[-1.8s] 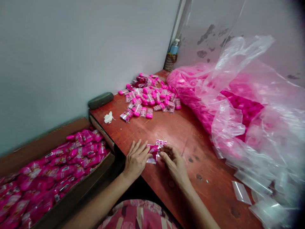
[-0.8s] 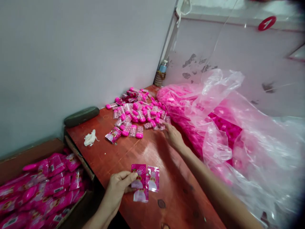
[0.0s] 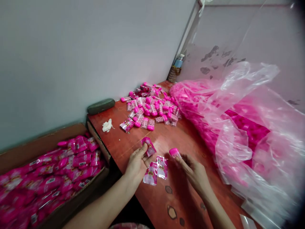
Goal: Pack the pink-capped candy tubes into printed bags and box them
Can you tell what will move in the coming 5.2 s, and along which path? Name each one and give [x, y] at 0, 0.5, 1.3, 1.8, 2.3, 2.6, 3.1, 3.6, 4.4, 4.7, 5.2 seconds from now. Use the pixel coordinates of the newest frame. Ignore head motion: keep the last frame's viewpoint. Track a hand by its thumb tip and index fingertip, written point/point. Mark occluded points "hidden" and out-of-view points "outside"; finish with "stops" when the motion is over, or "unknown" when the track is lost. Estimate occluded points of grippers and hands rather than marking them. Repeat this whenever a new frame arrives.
pink printed bag: [149, 147] [161, 155] [166, 158] [154, 159] hidden hidden hidden hidden hidden hidden hidden
pink-capped candy tube: [176, 155] [168, 170] [167, 174] [155, 161] hidden hidden hidden hidden hidden hidden hidden
pink printed bag: hidden hidden hidden hidden [152, 172] [155, 168] [148, 161] [138, 154] [140, 151] [141, 150] [145, 152]
pink-capped candy tube: [151, 125] [151, 125] [151, 125] [151, 125] [151, 125] [151, 125] [151, 125] [151, 134] [163, 159] [165, 158] [154, 162]
left hand: [147, 145]/[145, 147] [161, 154]/[159, 156] [171, 168]/[170, 172] [156, 166]/[157, 168] [152, 175]/[154, 167] [152, 174]/[157, 166] [146, 159]/[148, 163] [135, 149]/[135, 151] [136, 148]/[136, 147] [138, 147]/[138, 147] [144, 149]/[144, 150]
right hand: [176, 159]/[176, 159] [170, 177]/[170, 172] [169, 173]/[169, 173] [167, 176]/[170, 172] [172, 173]/[170, 172] [161, 172]/[162, 162] [155, 140]/[152, 139] [155, 137]/[155, 133] [169, 161]/[174, 163] [166, 161]/[169, 162] [151, 166]/[151, 169]

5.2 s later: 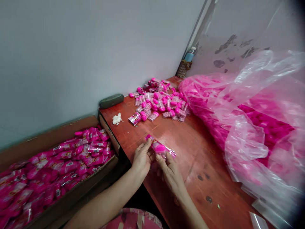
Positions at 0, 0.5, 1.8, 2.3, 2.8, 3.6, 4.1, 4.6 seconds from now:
pink printed bag: hidden hidden [158, 161] [162, 156] [147, 151] [141, 137] [153, 139] [155, 139]
pink-capped candy tube: [153, 116] [153, 116] [153, 116] [153, 116] [153, 116] [152, 147] [157, 151] [160, 153]
left hand: [151, 139]/[151, 141] [163, 146]/[162, 150] [158, 166]/[160, 155] [158, 161]/[162, 154] [147, 149]/[147, 155] [139, 135]/[141, 137] [152, 139]/[154, 143] [162, 145]/[161, 150]
right hand: [158, 155]/[158, 158] [158, 157]/[161, 161] [171, 157]/[171, 161] [166, 156]/[169, 149] [151, 129]/[150, 127] [153, 151]/[152, 152] [159, 156]/[157, 156] [161, 156]/[159, 158]

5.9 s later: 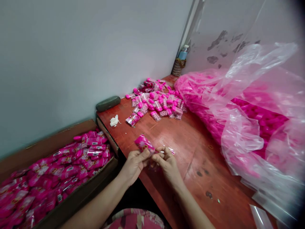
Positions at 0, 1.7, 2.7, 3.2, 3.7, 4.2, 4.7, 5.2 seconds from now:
pink-capped candy tube: [155, 116] [155, 116] [156, 150] [158, 151] [155, 152] hidden hidden hidden
pink printed bag: hidden hidden hidden hidden hidden [156, 162] [158, 156] [156, 153]
right hand: [154, 154]/[158, 151] [153, 119]/[155, 117] [154, 153]/[153, 158] [156, 154]/[155, 159] [158, 157]/[159, 150] [168, 151]/[167, 153] [164, 156]/[166, 149] [167, 137]/[166, 136]

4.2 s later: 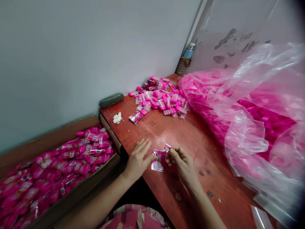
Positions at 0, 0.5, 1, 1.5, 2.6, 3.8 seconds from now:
pink printed bag: [158, 160] [160, 155] [159, 151] [150, 138] [164, 141] hidden
pink-capped candy tube: hidden hidden [182, 113] [179, 112] [170, 156] hidden
left hand: [153, 156]/[151, 142] [158, 157]/[162, 151] [161, 149]/[158, 155] [151, 135]/[151, 138] [166, 144]/[165, 148] [159, 163]/[159, 152]
right hand: [171, 150]/[170, 151] [166, 154]/[169, 147] [170, 136]/[169, 135] [179, 114]/[179, 113] [165, 158]/[163, 159] [175, 156]/[173, 157]

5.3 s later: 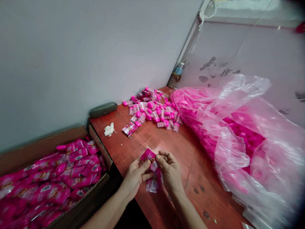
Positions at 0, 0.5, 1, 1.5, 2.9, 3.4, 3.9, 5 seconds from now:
pink printed bag: [149, 159] [149, 158] [148, 157] [160, 165] [157, 162] [152, 168] hidden hidden
pink-capped candy tube: [176, 127] [178, 126] [186, 144] [169, 178] [162, 178] [154, 172] hidden hidden
pink printed bag: hidden hidden hidden hidden hidden hidden [156, 178] [153, 163]
pink-capped candy tube: hidden hidden hidden hidden hidden hidden [166, 127] [164, 119]
left hand: [150, 161]/[152, 156] [149, 159]/[149, 164] [147, 156]/[147, 158] [160, 163]/[160, 166] [163, 169]/[163, 174] [154, 175]/[159, 178] [156, 180]/[159, 172] [152, 159]/[151, 165]
right hand: [157, 157]/[159, 154] [176, 124]/[181, 123] [183, 148]/[182, 148] [168, 183]/[164, 182] [165, 187]/[166, 181] [166, 184]/[170, 183] [174, 179]/[173, 183] [160, 121]/[168, 119]

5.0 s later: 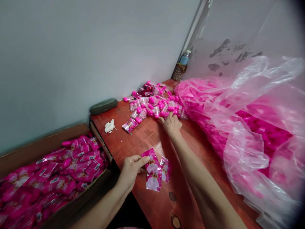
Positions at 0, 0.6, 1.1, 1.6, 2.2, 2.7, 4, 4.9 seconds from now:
pink printed bag: [151, 160] [147, 155] [155, 159] [154, 159] [158, 160] [162, 158] [157, 161] [164, 169]
pink-capped candy tube: [165, 114] [166, 167] [168, 186] [172, 184] [171, 184] [170, 186] [164, 175] [178, 183]
left hand: [150, 157]/[149, 162] [144, 150]/[144, 152] [151, 155]/[152, 158] [152, 154]/[152, 157] [153, 156]/[154, 159] [165, 165]/[165, 170] [163, 169]/[162, 173] [174, 184]/[174, 191]
right hand: [161, 116]/[170, 114] [170, 165]/[166, 168] [167, 181]/[163, 181] [171, 180]/[166, 178] [169, 181]/[165, 181] [168, 181]/[165, 180] [163, 181]/[162, 176] [169, 185]/[172, 182]

